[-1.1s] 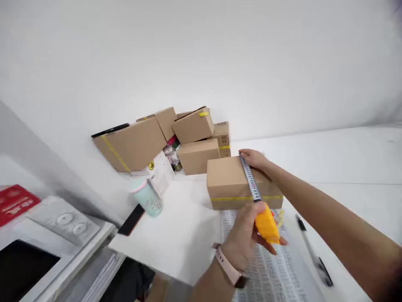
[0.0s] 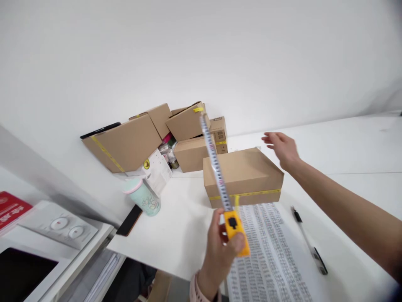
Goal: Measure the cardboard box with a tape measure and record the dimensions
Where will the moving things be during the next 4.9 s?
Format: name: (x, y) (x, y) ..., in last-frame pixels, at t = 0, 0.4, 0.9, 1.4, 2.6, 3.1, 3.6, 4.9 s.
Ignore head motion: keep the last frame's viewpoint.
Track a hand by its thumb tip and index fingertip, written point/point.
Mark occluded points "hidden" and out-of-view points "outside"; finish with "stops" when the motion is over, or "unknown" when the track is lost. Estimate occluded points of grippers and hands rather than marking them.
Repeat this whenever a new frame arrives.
yellow tape measure: (236, 232) (204, 206) (198, 195) (277, 235) (311, 276) (262, 252) (189, 181) (219, 174)
black and clear pen: (309, 240) (309, 240) (309, 240) (309, 240) (309, 240) (309, 240) (309, 240) (354, 231)
left hand: (243, 230)/(232, 213) (203, 199)/(204, 195) (199, 188)/(197, 182) (269, 210)/(278, 219) (324, 270)/(298, 249) (285, 283)/(252, 216) (182, 174)/(188, 173) (256, 212)/(265, 206)
right hand: (268, 135)/(262, 136) (281, 164)/(267, 167) (265, 159)/(265, 155) (236, 146)/(232, 149) (241, 141)/(239, 141) (280, 223)/(272, 221) (266, 156)/(260, 163) (339, 229)/(322, 223)

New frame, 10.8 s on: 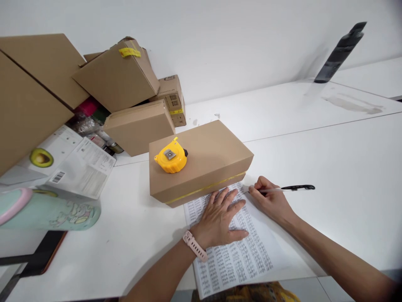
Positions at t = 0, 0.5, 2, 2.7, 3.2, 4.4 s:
yellow tape measure: (171, 157) (171, 157) (175, 152) (215, 212) (124, 173) (130, 168)
black and clear pen: (280, 189) (281, 188) (271, 202) stops
right hand: (249, 187)/(258, 194) (249, 186)/(258, 193) (271, 185)/(259, 177) (269, 212)/(245, 226) (254, 119)/(255, 133) (223, 133)/(233, 143)

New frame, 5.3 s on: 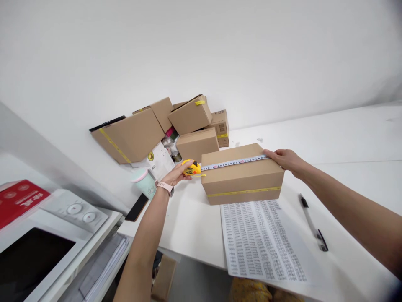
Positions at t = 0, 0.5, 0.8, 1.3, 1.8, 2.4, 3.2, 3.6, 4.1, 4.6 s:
yellow tape measure: (192, 168) (192, 168) (191, 168) (192, 167) (192, 167) (198, 169) (262, 197) (259, 189) (263, 197) (263, 198)
left hand: (194, 161)/(196, 164) (193, 161)/(195, 163) (192, 161)/(196, 165) (193, 161)/(197, 165) (193, 160)/(196, 164) (201, 166)/(204, 165) (251, 176)/(266, 191) (250, 170)/(260, 183) (254, 176)/(263, 186) (253, 177)/(264, 186)
right hand: (263, 151)/(272, 159) (262, 152)/(272, 160) (262, 152)/(272, 159) (262, 152)/(271, 160) (262, 151)/(274, 159) (260, 137)/(273, 140) (243, 140)/(238, 142) (239, 144)/(237, 147) unknown

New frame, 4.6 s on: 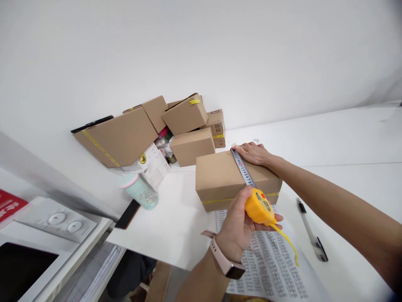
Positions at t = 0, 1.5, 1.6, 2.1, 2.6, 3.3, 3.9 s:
yellow tape measure: (260, 208) (247, 223) (248, 218) (253, 228) (254, 229) (260, 236) (253, 263)
left hand: (250, 185)/(261, 194) (242, 195)/(256, 210) (243, 191)/(254, 206) (251, 199)/(260, 216) (249, 199)/(262, 217) (247, 205)/(262, 216) (276, 290)/(255, 236)
right hand: (235, 146)/(231, 150) (265, 160)/(262, 154) (266, 161)/(262, 154) (263, 160)/(257, 147) (224, 152)/(222, 156) (225, 146)/(223, 155) (269, 150)/(263, 144)

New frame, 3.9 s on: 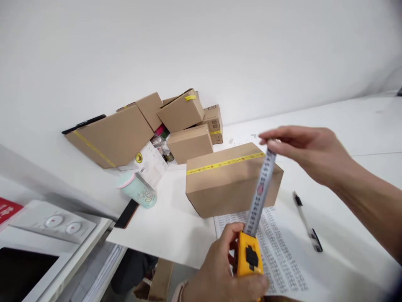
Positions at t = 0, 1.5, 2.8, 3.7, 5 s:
yellow tape measure: (250, 258) (184, 212) (218, 169) (220, 161) (220, 161)
cardboard box with yellow tape stripe: (232, 180) (228, 179) (228, 169) stops
black and clear pen: (308, 221) (308, 221) (276, 254) (345, 219) (296, 196)
left hand: (272, 286)/(252, 232) (185, 205)/(185, 198) (240, 187)/(225, 160) (263, 216)/(268, 209) (266, 223)/(271, 212)
right hand: (264, 146)/(258, 140) (279, 190)/(271, 181) (278, 251)/(268, 235) (303, 200)/(292, 206) (269, 196)/(280, 206)

